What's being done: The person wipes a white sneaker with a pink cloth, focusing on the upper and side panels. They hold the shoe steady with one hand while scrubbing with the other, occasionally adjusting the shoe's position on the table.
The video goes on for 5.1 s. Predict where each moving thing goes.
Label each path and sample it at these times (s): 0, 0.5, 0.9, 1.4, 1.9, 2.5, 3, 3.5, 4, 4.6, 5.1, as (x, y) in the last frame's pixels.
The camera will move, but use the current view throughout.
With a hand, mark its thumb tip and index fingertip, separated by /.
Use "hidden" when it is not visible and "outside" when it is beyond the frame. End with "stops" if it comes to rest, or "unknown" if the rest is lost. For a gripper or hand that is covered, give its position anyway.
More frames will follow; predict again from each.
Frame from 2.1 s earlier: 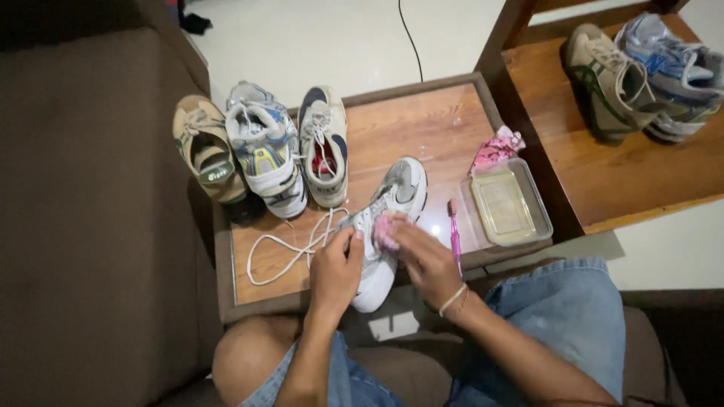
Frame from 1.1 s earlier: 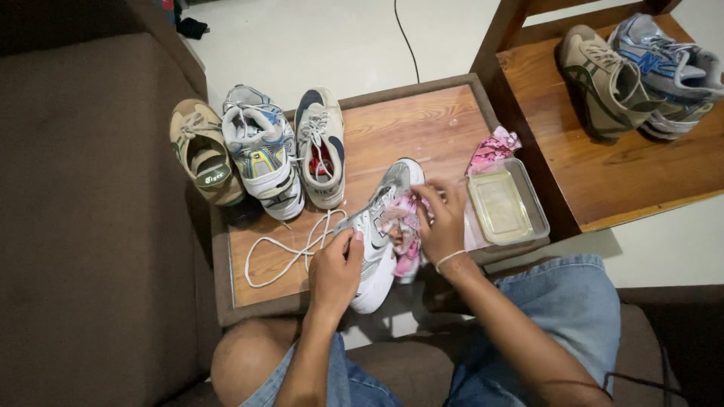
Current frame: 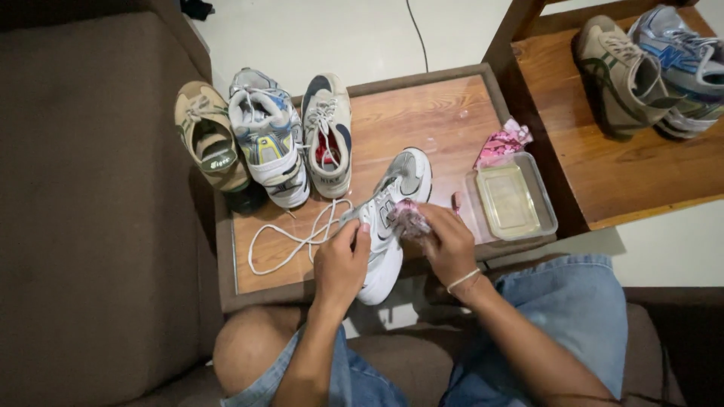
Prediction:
white and grey sneaker: (387, 222) (387, 221) (388, 224) (388, 222) (389, 224) (375, 215) (366, 216) (371, 215) (370, 223) (381, 214) (388, 215)
pink patterned cloth: (407, 219) (392, 243) (405, 221) (387, 257) (415, 208) (423, 205) (391, 201) (395, 190) (390, 183) (426, 162) (399, 179)
left hand: (363, 229)/(366, 230) (357, 227)/(361, 231) (362, 228)/(365, 228) (356, 226)/(358, 232) (394, 252)/(369, 243) (388, 253)/(374, 255) (378, 252)/(376, 261) (387, 248)/(379, 240) (338, 241)/(342, 218) (332, 242)/(346, 207) (363, 259)/(362, 222)
right hand: (418, 222)/(414, 210) (397, 252)/(388, 243) (415, 222)/(407, 215) (393, 266)/(376, 259) (425, 222)/(409, 210) (439, 207)/(422, 192) (406, 205)/(392, 191) (411, 197)/(396, 182) (410, 196)/(393, 170) (443, 173)/(434, 148) (418, 189)/(404, 167)

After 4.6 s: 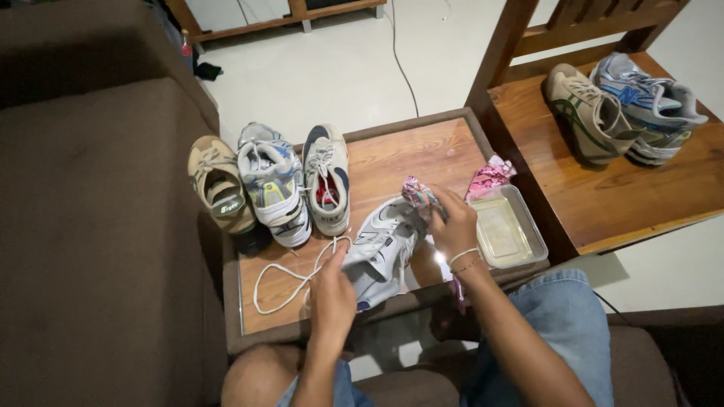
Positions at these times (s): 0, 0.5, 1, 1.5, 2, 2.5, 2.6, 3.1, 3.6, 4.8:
white and grey sneaker: (380, 249) (387, 249) (385, 254) (384, 252) (392, 241) (392, 242) (385, 259) (385, 255) (386, 255) (348, 231)
pink patterned cloth: (420, 198) (395, 215) (393, 225) (391, 238) (378, 249) (379, 252) (402, 225) (421, 217) (422, 217) (462, 207)
left hand: (335, 277)/(347, 243) (365, 293)/(363, 256) (362, 296)/(355, 277) (364, 291)/(355, 275) (364, 286)/(356, 275) (371, 294)/(369, 287) (371, 300)/(370, 291) (366, 295)/(365, 286) (368, 296)/(369, 287) (307, 257)/(305, 260)
right hand: (436, 207)/(426, 185) (414, 223)/(399, 204) (406, 236)/(387, 225) (399, 258)/(380, 237) (382, 272)/(365, 263) (390, 264)/(368, 252) (410, 231)/(404, 208) (441, 223)/(427, 201) (442, 223)/(429, 199) (463, 205)/(465, 194)

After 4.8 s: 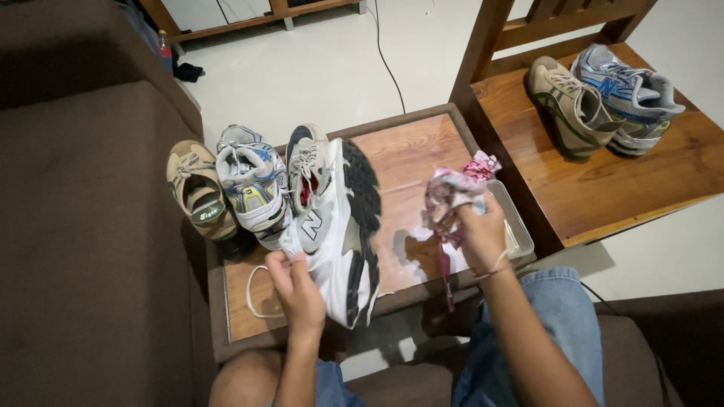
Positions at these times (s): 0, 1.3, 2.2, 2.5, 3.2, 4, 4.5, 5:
white and grey sneaker: (336, 230) (359, 249) (369, 235) (372, 238) stops
pink patterned cloth: (450, 201) (393, 212) (395, 242) (394, 208) (392, 228) (397, 249) (399, 268) (391, 199)
left hand: (295, 257)/(294, 260) (333, 252)/(326, 243) (364, 258)/(356, 273) (378, 266)/(367, 276) (373, 274)/(365, 279) (378, 273)/(366, 279) (371, 274)/(359, 283) (386, 283)/(363, 287)
right hand: (451, 199)/(453, 189) (397, 218)/(389, 201) (413, 243)/(396, 226) (404, 234)/(386, 214) (404, 244)/(393, 218) (410, 271)/(388, 244) (411, 292)/(391, 277) (408, 209)/(393, 186)

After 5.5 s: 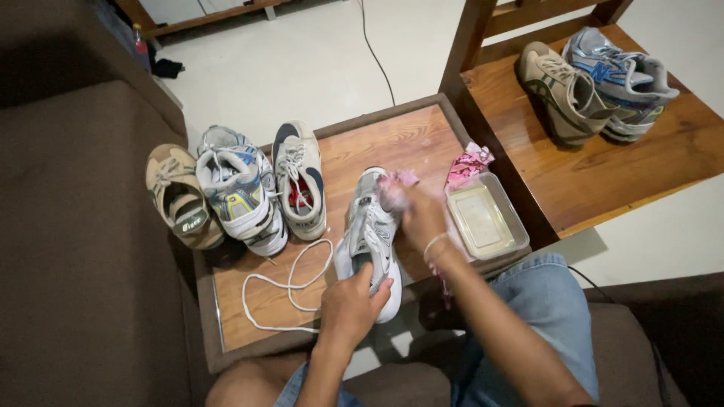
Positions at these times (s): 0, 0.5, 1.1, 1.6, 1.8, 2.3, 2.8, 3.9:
pink patterned cloth: (395, 190) (393, 223) (397, 187) (400, 208) (392, 232) (412, 242) (400, 238) (400, 234)
loose white shoelace: (284, 287) (284, 287) (284, 287) (284, 287) (284, 287) (284, 287) (279, 290) (195, 262)
left hand: (389, 282)/(367, 286) (387, 280)/(367, 280) (389, 279)/(367, 283) (390, 277)/(371, 278) (380, 274)/(363, 275) (400, 276)/(384, 251) (289, 319)/(291, 322) (27, 134)/outside
right hand: (415, 209)/(393, 184) (387, 248)/(384, 214) (408, 203)/(392, 183) (407, 225)/(389, 217) (407, 228)/(388, 222) (421, 230)/(407, 218) (411, 226)/(399, 211) (410, 227)/(397, 211)

